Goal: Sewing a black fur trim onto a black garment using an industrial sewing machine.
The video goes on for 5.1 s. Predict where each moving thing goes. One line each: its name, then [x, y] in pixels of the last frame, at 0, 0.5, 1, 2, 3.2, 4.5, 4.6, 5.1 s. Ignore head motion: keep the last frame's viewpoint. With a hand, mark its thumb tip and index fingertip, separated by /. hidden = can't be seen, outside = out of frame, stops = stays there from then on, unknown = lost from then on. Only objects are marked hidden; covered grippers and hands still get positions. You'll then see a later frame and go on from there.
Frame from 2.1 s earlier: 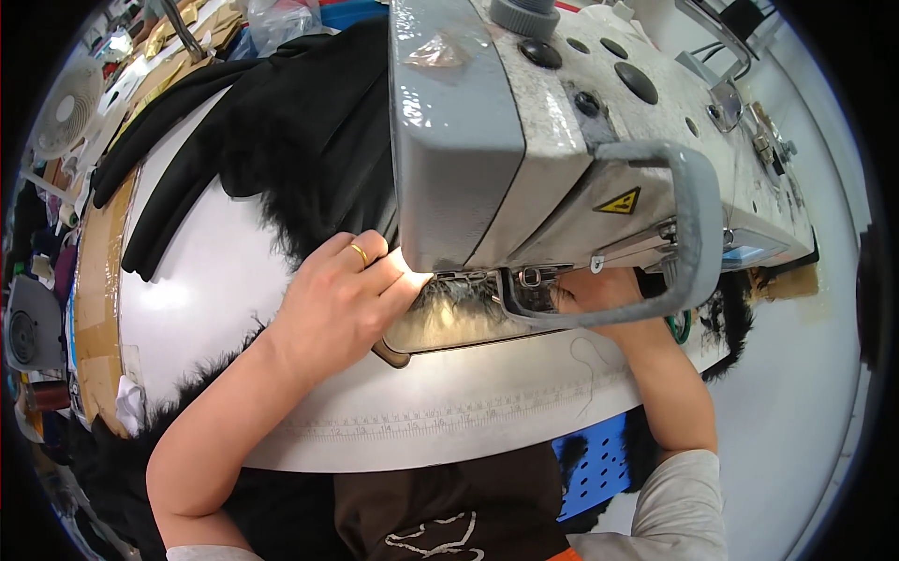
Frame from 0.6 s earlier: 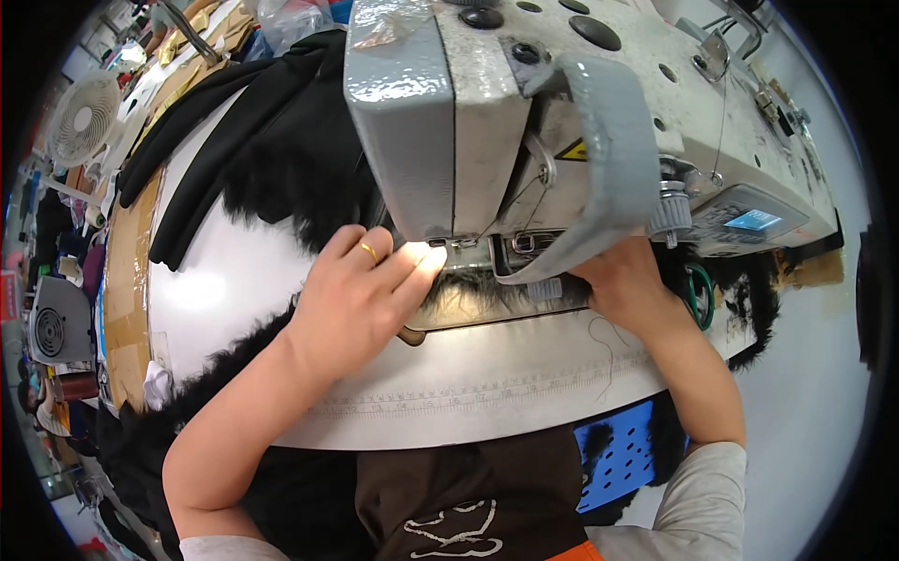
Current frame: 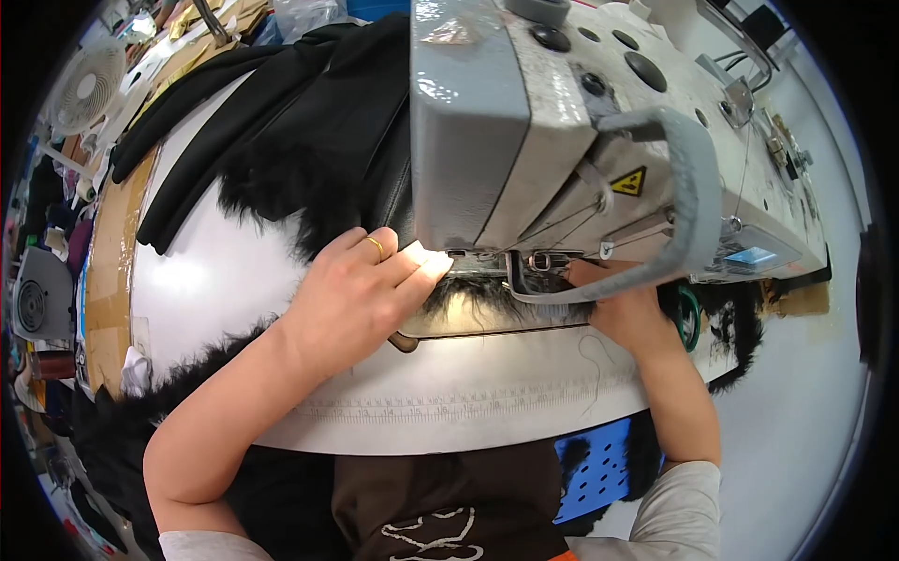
black garment: [337, 119] [345, 123] [342, 120] [331, 131] [335, 130] [353, 125] [360, 125] [347, 136]
black fur trim: [471, 295] [477, 288] [452, 293] [464, 297] [462, 298] [476, 285] [477, 282] [459, 310]
left hand: [405, 293]/[433, 268] [409, 287]/[432, 263] [373, 282]/[397, 256] [400, 290]/[428, 264] [387, 295]/[428, 262] [400, 279]/[431, 258] [400, 278]/[425, 257] [389, 307]/[414, 272]
right hand: [581, 285]/[568, 273] [576, 289]/[569, 268] [532, 303]/[490, 267] [566, 283]/[529, 263] [566, 289]/[530, 266] [548, 287]/[535, 276] [531, 285]/[514, 271] [536, 298]/[490, 279]

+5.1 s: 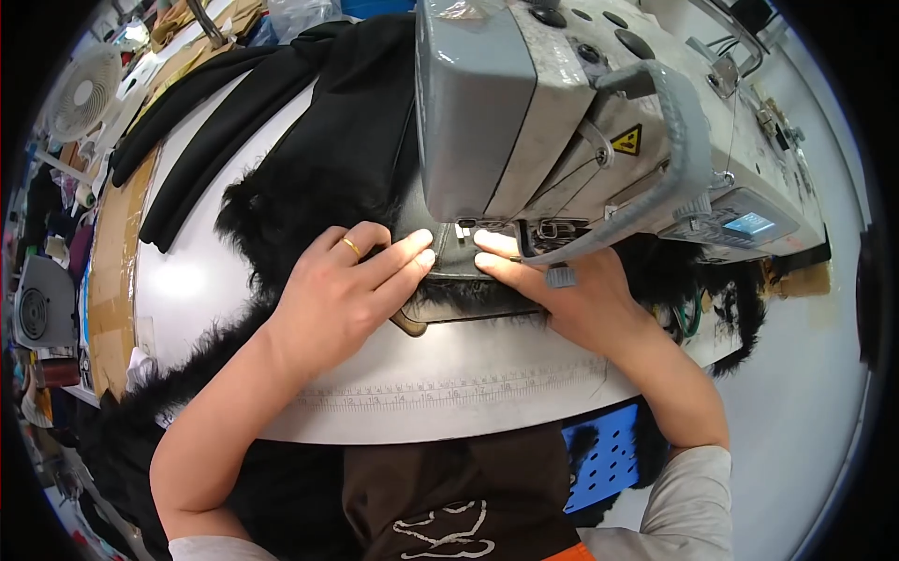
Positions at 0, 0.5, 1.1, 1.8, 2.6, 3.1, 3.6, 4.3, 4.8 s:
black garment: [351, 126] [360, 120] [360, 118] [377, 121] [399, 100] [345, 112] [335, 99] [337, 125] [328, 126]
black fur trim: [466, 295] [474, 281] [480, 279] [492, 273] [449, 248] [449, 244] [442, 257] [454, 287] [451, 291]
left hand: [396, 293]/[421, 257] [391, 280]/[423, 247] [410, 274]/[437, 249] [418, 275]/[449, 242] [314, 179]/[336, 127] [232, 176]/[232, 204] [377, 231]/[406, 191] [375, 298]/[402, 262] [380, 284]/[417, 247]
right hand: [542, 282]/[496, 263] [554, 273]/[537, 258] [578, 266]/[539, 241] [580, 267]/[579, 254] [591, 253]/[550, 230] [573, 265]/[581, 254] [530, 274]/[493, 239] [526, 280]/[505, 251] [519, 288]/[498, 267]

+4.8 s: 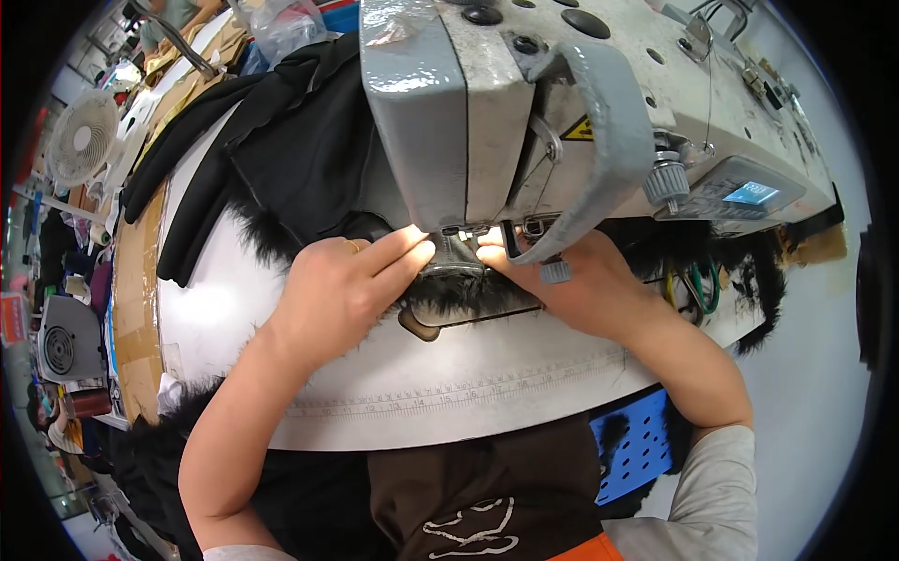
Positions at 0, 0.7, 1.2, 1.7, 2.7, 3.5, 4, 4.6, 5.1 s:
black garment: [316, 147] [317, 167] [326, 156] [338, 148] [336, 153] [339, 169] [341, 177] [329, 175] [323, 177]
black fur trim: [457, 292] [480, 291] [473, 279] [479, 274] [468, 284] [469, 301] [469, 298] [459, 284] [470, 292]
left hand: [387, 292]/[418, 253] [408, 294]/[438, 264] [403, 279]/[443, 249] [412, 272]/[443, 243] [389, 263]/[406, 242] [396, 321]/[411, 284] [396, 318]/[412, 278] [402, 285]/[404, 250] [401, 315]/[413, 280]
right hand: [525, 282]/[501, 264] [542, 269]/[532, 248] [560, 263]/[544, 247] [567, 261]/[548, 252] [550, 282]/[538, 278] [532, 288]/[489, 265] [541, 288]/[484, 257] [534, 291]/[516, 280] [543, 294]/[540, 289]

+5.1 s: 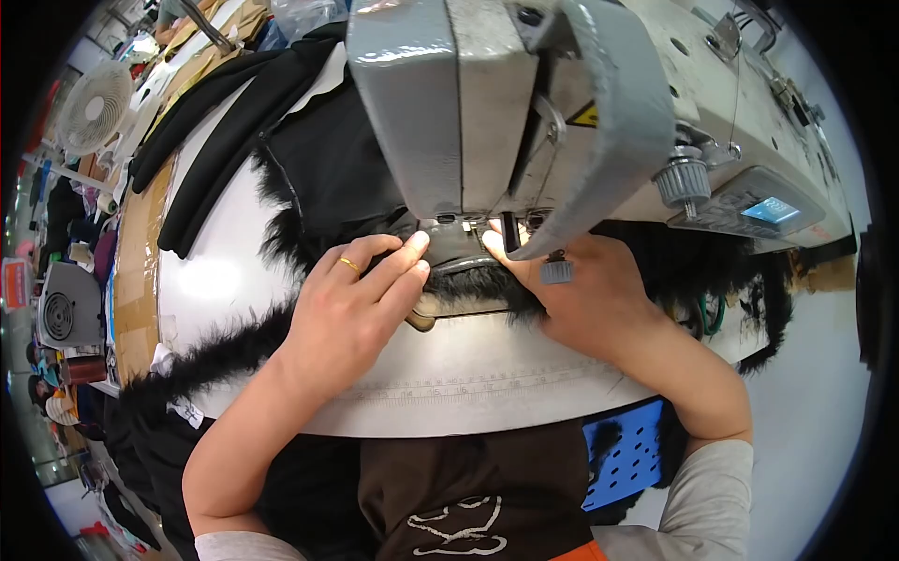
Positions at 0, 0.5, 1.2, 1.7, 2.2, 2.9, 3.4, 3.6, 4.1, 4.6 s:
black garment: [330, 157] [345, 148] [356, 137] [363, 130] [365, 134] [369, 152] [364, 149] [367, 147] [352, 139] [381, 121]
black fur trim: [471, 285] [489, 270] [488, 260] [494, 259] [498, 255] [478, 295] [479, 274] [483, 277] [483, 268] [498, 259]
left hand: [398, 302]/[413, 268] [410, 288]/[420, 266] [415, 274]/[421, 262] [418, 271]/[425, 259] [427, 274]/[427, 260] [399, 306]/[405, 289] [391, 295]/[413, 267] [392, 294]/[413, 268] [414, 279]/[433, 255] [427, 283]/[435, 264]
right hand: [545, 293]/[543, 288] [562, 275]/[540, 246] [573, 267]/[557, 243] [573, 276]/[586, 273] [573, 276]/[548, 249] [556, 275]/[519, 250] [562, 261]/[558, 258] [564, 259]/[553, 248] [581, 253]/[567, 232] [594, 256]/[597, 248]

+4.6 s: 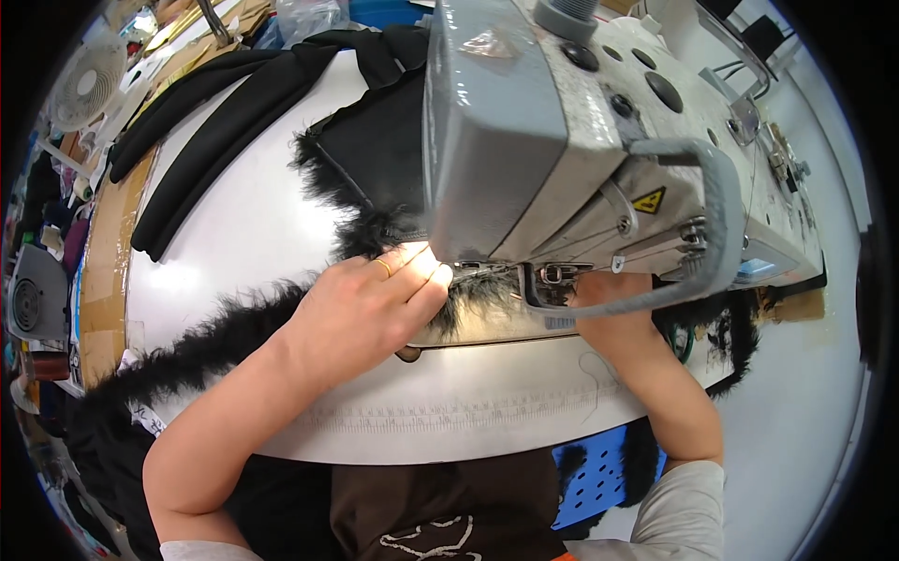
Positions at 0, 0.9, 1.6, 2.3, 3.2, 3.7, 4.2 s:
black garment: [377, 140] [402, 122] [352, 141] [352, 154] [339, 176] [343, 167] [363, 160]
black fur trim: [480, 290] [433, 285] [442, 293] [463, 324] [472, 314] [476, 298] [478, 291]
left hand: [410, 311]/[420, 293] [386, 219]/[411, 197] [362, 278]/[354, 253] [381, 322]/[405, 295] [389, 317]/[421, 285] [396, 287]/[436, 267] [391, 285]/[432, 265]
right hand: [572, 290]/[576, 283] [550, 302]/[512, 267] [536, 283]/[495, 242] [519, 306]/[495, 285] [544, 306]/[526, 284] [569, 290]/[533, 264] [572, 299]/[583, 304]

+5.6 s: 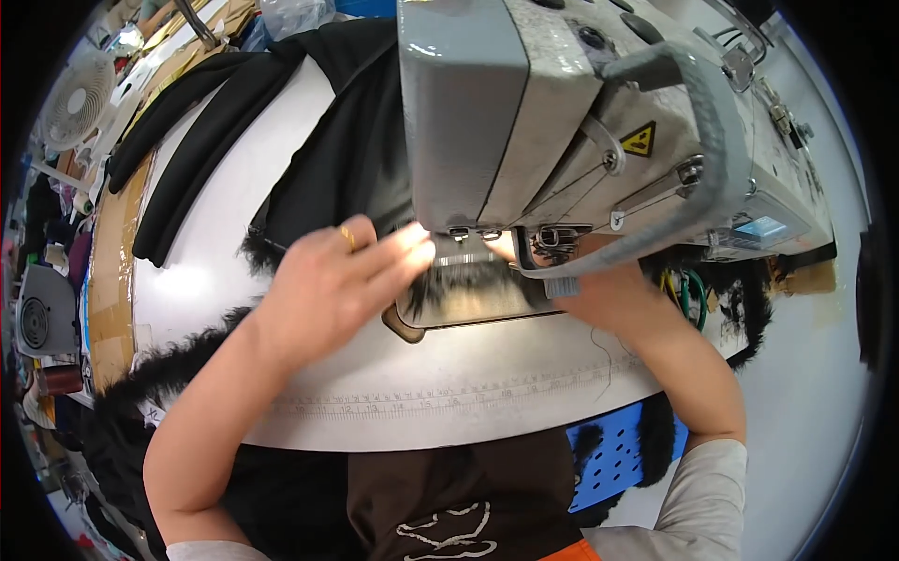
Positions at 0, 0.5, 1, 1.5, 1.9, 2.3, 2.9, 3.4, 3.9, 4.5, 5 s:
black garment: [351, 154] [338, 166] [351, 156] [367, 140] [368, 137] [354, 158] [354, 154] [369, 145] [386, 137] [386, 130] [380, 141]
black fur trim: [464, 280] [452, 286] [457, 278] [462, 272] [467, 271] [451, 299] [470, 281] [477, 285] [486, 268] [472, 283] [490, 285]
left hand: [381, 285]/[412, 257] [376, 277]/[427, 246] [387, 269]/[432, 245] [387, 267]/[424, 245] [398, 267]/[428, 242] [377, 295]/[406, 260] [401, 277]/[433, 248] [406, 280]/[440, 252] [402, 267]/[431, 243] [389, 274]/[422, 246] [387, 287]/[415, 257]
right hand: [539, 279]/[520, 259] [555, 270]/[525, 254] [579, 267]/[536, 245] [585, 266]/[547, 241] [574, 265]/[537, 243] [531, 290]/[489, 269] [584, 273]/[538, 247] [589, 282]/[585, 279] [594, 275]/[571, 259] [539, 290]/[502, 244] [564, 276]/[528, 253]

